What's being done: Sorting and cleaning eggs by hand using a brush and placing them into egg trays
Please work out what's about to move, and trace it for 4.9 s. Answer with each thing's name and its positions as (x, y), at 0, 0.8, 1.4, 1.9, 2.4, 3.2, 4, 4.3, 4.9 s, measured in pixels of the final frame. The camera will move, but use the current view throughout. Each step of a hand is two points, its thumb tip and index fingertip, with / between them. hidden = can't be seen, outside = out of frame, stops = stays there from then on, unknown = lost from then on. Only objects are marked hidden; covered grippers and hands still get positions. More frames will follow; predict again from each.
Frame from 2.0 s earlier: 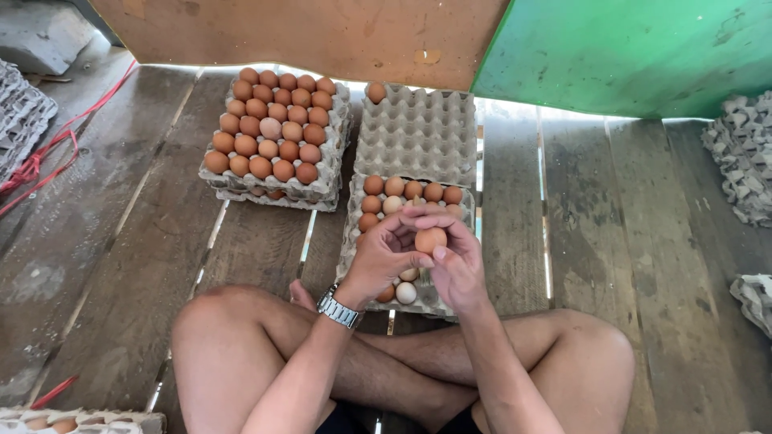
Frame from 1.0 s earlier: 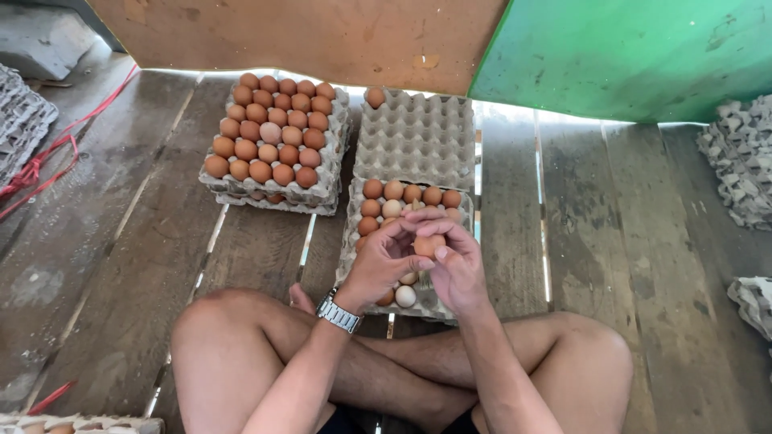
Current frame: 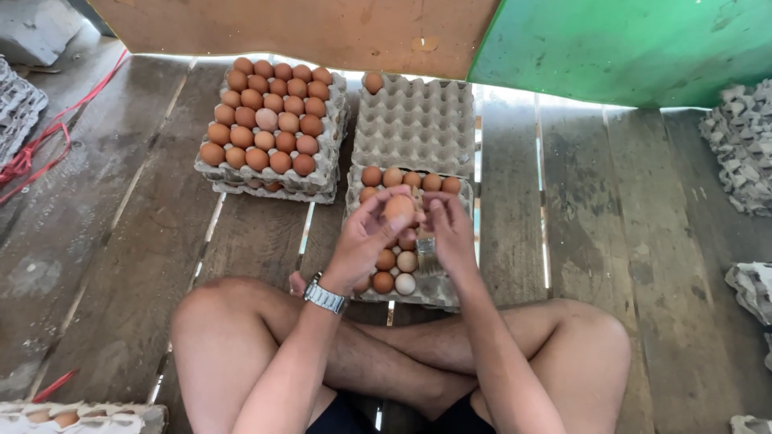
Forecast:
light brown egg: (399, 211) (387, 210) (381, 205) (388, 208) (402, 212) (399, 214) (396, 217) (398, 218) (399, 224)
wooden-handled paintbrush: (425, 239) (423, 245) (448, 217) (436, 249) (459, 226) (468, 226) (472, 241) (467, 237) (465, 229)
left hand: (407, 220)/(407, 188) (383, 206)/(392, 186) (380, 204)/(386, 187) (386, 211)/(387, 187) (398, 220)/(402, 199) (398, 218)/(399, 192) (423, 235)/(405, 198) (418, 234)/(400, 187) (408, 238)/(410, 202)
right hand: (438, 202)/(425, 196) (415, 231)/(426, 239) (432, 209)/(436, 205) (413, 238)/(408, 228) (443, 218)/(435, 204) (453, 220)/(458, 206) (448, 234)/(452, 221) (447, 232)/(446, 219) (448, 224)/(445, 213)

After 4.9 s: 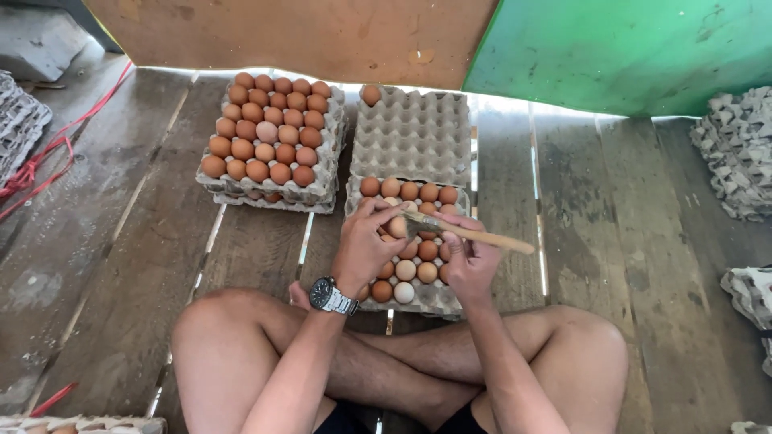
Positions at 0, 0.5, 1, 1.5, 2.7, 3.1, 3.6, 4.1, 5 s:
light brown egg: (399, 225) (400, 214) (407, 217) (410, 217) (412, 216) (416, 231) (410, 219) (408, 228) (408, 218)
wooden-handled paintbrush: (466, 231) (471, 238) (475, 238) (471, 239) (473, 250) (485, 239) (468, 251) (485, 239) (492, 247)
left hand: (408, 240)/(411, 203) (399, 208)/(395, 202) (400, 212)/(410, 208) (404, 212)/(417, 207) (403, 216)/(418, 209) (413, 225)/(430, 219) (401, 216)/(416, 206) (411, 227)/(422, 214) (402, 216)/(418, 204)
right hand: (448, 226)/(445, 215) (442, 239)/(447, 226) (452, 229)/(466, 228) (447, 231)/(460, 232) (447, 241)/(459, 237) (461, 229)/(476, 233) (439, 242)/(454, 243) (463, 232)/(468, 230) (467, 238)/(472, 238)

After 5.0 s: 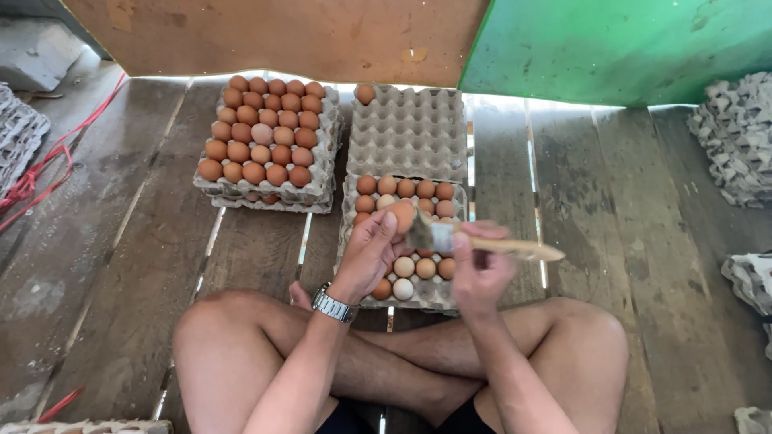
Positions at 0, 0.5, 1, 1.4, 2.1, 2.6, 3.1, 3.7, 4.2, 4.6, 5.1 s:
light brown egg: (399, 216) (401, 214) (404, 224) (398, 229) (397, 230) (422, 278) (428, 298) (422, 293) stops
wooden-handled paintbrush: (482, 242) (466, 254) (475, 251) (476, 247) (475, 249) (489, 222) (466, 220) (432, 207) (429, 205) (446, 199) (477, 208)
brown egg: (364, 93) (364, 93) (364, 93) (364, 93) (364, 93) (364, 93) (364, 93) (364, 93) (366, 87) (386, 92) (397, 200)
left hand: (393, 214)/(409, 202) (398, 211)/(412, 198) (397, 224)/(404, 208) (401, 233)/(402, 209) (401, 232)/(404, 210) (427, 291)/(429, 267) (429, 319)/(425, 301) (367, 127)/(361, 111) (373, 96)/(361, 84) (395, 95)/(387, 88) (388, 194)/(401, 173)
right hand: (457, 235)/(462, 234) (439, 247)/(446, 245) (446, 241)/(455, 239) (447, 239)/(455, 234) (449, 244)/(454, 242) (471, 216)/(471, 211) (454, 218)/(456, 213) (418, 201)/(420, 198) (418, 200)/(416, 198) (444, 189)/(445, 186) (446, 206)/(459, 189)

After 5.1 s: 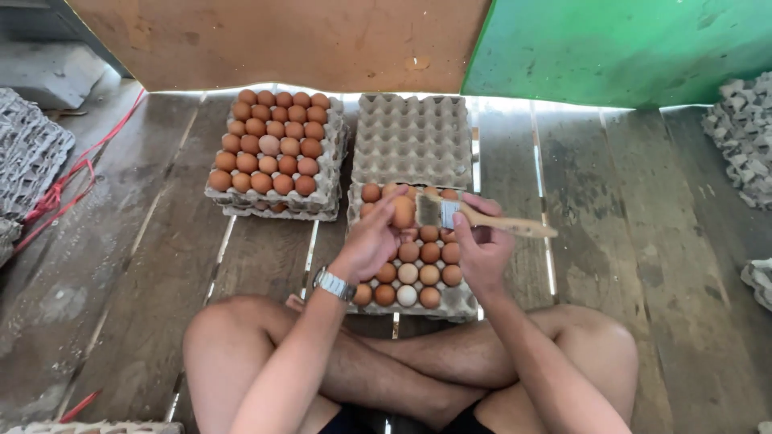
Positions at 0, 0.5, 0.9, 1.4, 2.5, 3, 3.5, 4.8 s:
wooden-handled paintbrush: (480, 219) (462, 247) (458, 259) (441, 267) (457, 261) (450, 258) (457, 260) (445, 255)
brown egg: (402, 211) (403, 238) (399, 230) (398, 228) (405, 237) (393, 236) (394, 233) (394, 254)
left hand: (394, 205)/(407, 185) (392, 232)/(410, 231) (386, 223)/(405, 220) (389, 222)/(411, 216) (409, 237)/(415, 215) (379, 219)/(399, 208) (400, 227)/(407, 215) (372, 241)/(396, 202)
right hand: (449, 217)/(463, 201) (446, 239)/(448, 223) (436, 247)/(439, 240) (419, 260)/(423, 247) (432, 253)/(431, 239) (423, 252)/(423, 238) (439, 252)/(437, 234) (425, 256)/(416, 247)

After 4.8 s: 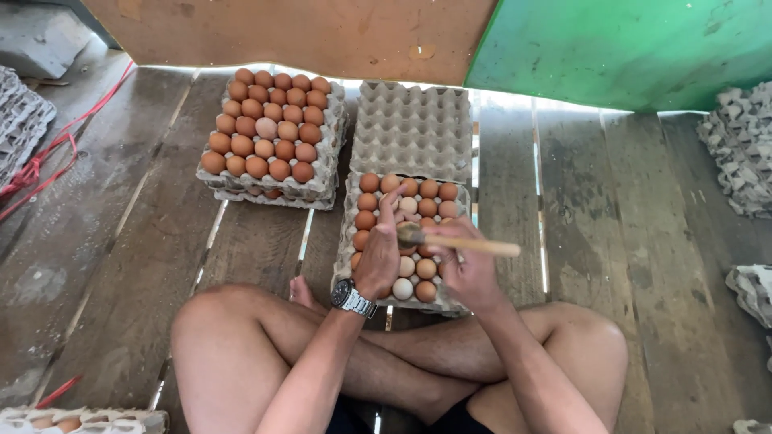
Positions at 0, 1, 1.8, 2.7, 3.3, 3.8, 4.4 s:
wooden-handled paintbrush: (454, 241) (462, 240) (460, 253) (440, 273) (471, 244) (468, 249) (473, 251)
brown egg: (407, 236) (409, 223) (407, 211) (393, 209) (401, 217) (399, 219) (405, 220)
left hand: (383, 223)/(406, 185) (399, 211)/(413, 196) (394, 200)/(416, 197) (383, 197)/(404, 192) (391, 204)/(405, 186) (383, 207)/(400, 185) (417, 235)/(405, 199)
right hand: (433, 241)/(424, 232) (440, 238)/(438, 228) (438, 235)/(436, 227) (415, 258)/(417, 246) (452, 232)/(454, 218) (441, 236)/(444, 221) (442, 249)/(446, 233)

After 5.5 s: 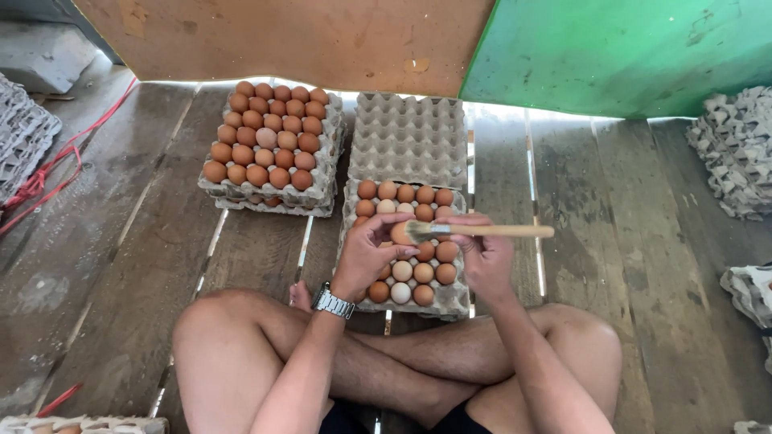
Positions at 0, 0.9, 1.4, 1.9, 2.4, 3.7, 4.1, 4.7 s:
wooden-handled paintbrush: (476, 230) (475, 231) (474, 233) (465, 237) (482, 224) (482, 220) (465, 195) (441, 141)
brown egg: (403, 234) (406, 236) (408, 245) (404, 248) (420, 252) (450, 291) stops
left hand: (423, 255)/(414, 212) (421, 261)/(406, 201) (420, 265)/(411, 228) (413, 267)/(402, 214) (426, 269)/(415, 234) (449, 306)/(449, 286) (420, 212)/(409, 220) (367, 157)/(351, 142)
right hand: (450, 232)/(446, 222) (444, 235)/(441, 225) (449, 238)/(446, 230) (445, 241)/(442, 233) (464, 232)/(461, 224) (469, 220)/(463, 219) (455, 183)/(455, 187) (458, 147)/(461, 140)

